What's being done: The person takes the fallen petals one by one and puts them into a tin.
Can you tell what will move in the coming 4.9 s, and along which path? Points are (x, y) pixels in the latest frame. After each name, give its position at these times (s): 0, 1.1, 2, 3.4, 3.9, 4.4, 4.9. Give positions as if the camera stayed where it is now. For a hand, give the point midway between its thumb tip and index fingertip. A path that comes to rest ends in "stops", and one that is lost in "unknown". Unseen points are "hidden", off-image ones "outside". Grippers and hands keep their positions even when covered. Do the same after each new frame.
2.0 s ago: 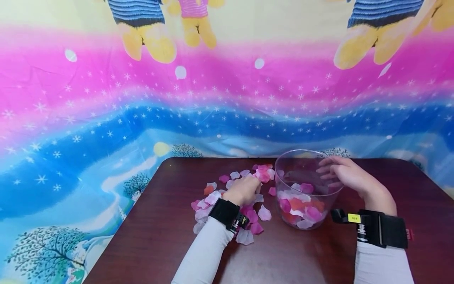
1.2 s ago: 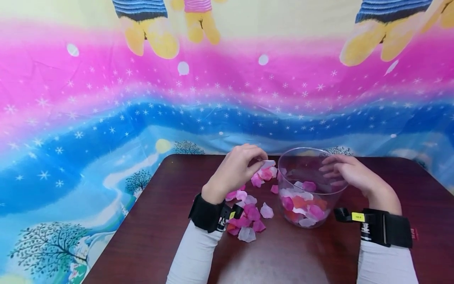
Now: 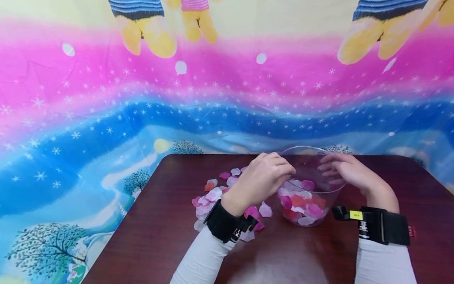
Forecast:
pale lavender petal: (232, 181) (232, 181) (233, 187) (288, 163) (293, 169) (297, 184) (297, 184)
left hand: (294, 176) (233, 174) (233, 183) (284, 168) (290, 174) (270, 163) (235, 172)

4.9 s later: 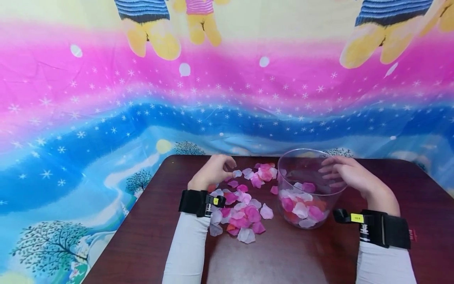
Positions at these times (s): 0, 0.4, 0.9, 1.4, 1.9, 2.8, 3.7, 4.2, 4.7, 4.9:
lilac petal: (243, 196) (242, 196) (242, 196) (247, 178) (253, 166) (290, 170) (298, 186) (298, 186) hidden hidden
left hand: (237, 173) (241, 191) (241, 192) (245, 177) (251, 163) (289, 169) (253, 156) (242, 178) (244, 188) (244, 189)

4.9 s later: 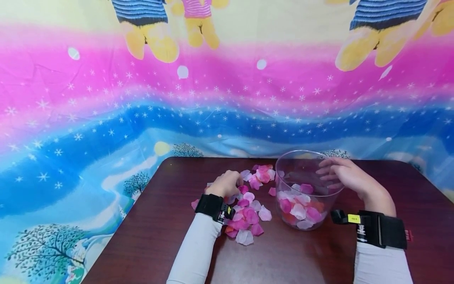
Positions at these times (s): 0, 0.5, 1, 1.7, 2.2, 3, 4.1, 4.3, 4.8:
magenta petal: (243, 190) (245, 189) (245, 189) (245, 183) (258, 162) (292, 205) stops
small bunch of whitish petals: hidden hidden hidden hidden hidden hidden (240, 194) (240, 194) (237, 203)
left hand: (242, 190) (244, 191) (244, 192) (243, 183) (256, 164) (282, 174) (238, 186) (243, 194) (248, 200)

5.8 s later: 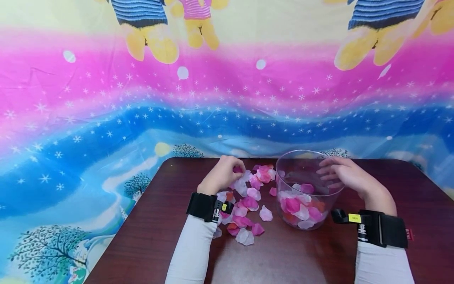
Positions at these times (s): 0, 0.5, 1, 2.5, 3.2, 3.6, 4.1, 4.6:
small bunch of whitish petals: (242, 185) (275, 157) (297, 177) (296, 187) hidden hidden hidden hidden
light pink petal: (253, 194) (253, 194) (253, 194) (253, 194) (255, 194) (257, 194) (253, 188) (267, 164)
left hand: (246, 174) (273, 151) (299, 174) (254, 173) (255, 192) (254, 190) (251, 184) (262, 167)

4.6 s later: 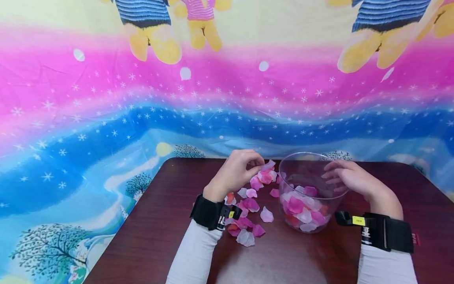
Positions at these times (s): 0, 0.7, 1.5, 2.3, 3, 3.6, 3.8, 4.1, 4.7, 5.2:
light pink petal: (269, 166) (292, 174) (284, 182) (287, 189) hidden hidden hidden hidden hidden hidden
pink-lilac petal: (251, 193) (251, 193) (251, 193) (251, 193) (251, 193) (255, 196) (254, 196) (250, 188) (254, 176) (269, 196)
left hand: (265, 168) (287, 178) (283, 174) (254, 183) (250, 194) (251, 195) (250, 194) (247, 186) (250, 175) (265, 169)

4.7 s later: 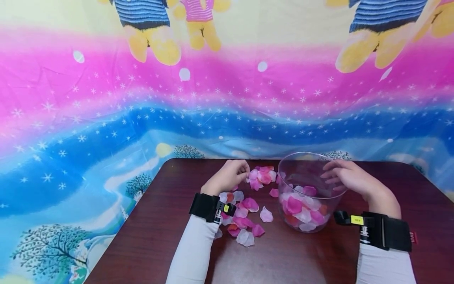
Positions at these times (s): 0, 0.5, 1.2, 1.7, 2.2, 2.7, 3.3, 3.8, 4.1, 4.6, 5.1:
pink-lilac petal: (253, 176) (268, 196) (268, 196) (268, 196) (268, 196) (268, 196) (268, 196) (268, 196) (268, 196) (270, 199) hidden
bright pink petal: (250, 205) (250, 205) (250, 205) (252, 203) (255, 179) (279, 165) (287, 194) (287, 194) hidden hidden hidden
pale pink pointed petal: (266, 215) (266, 215) (266, 215) (266, 215) (266, 215) (266, 215) (266, 215) (266, 215) (266, 215) (267, 209) (265, 205)
left hand: (250, 175) (264, 169) (256, 203) (250, 200) (254, 180) (278, 169) (293, 174) (268, 168) (271, 192) (270, 209) (269, 207)

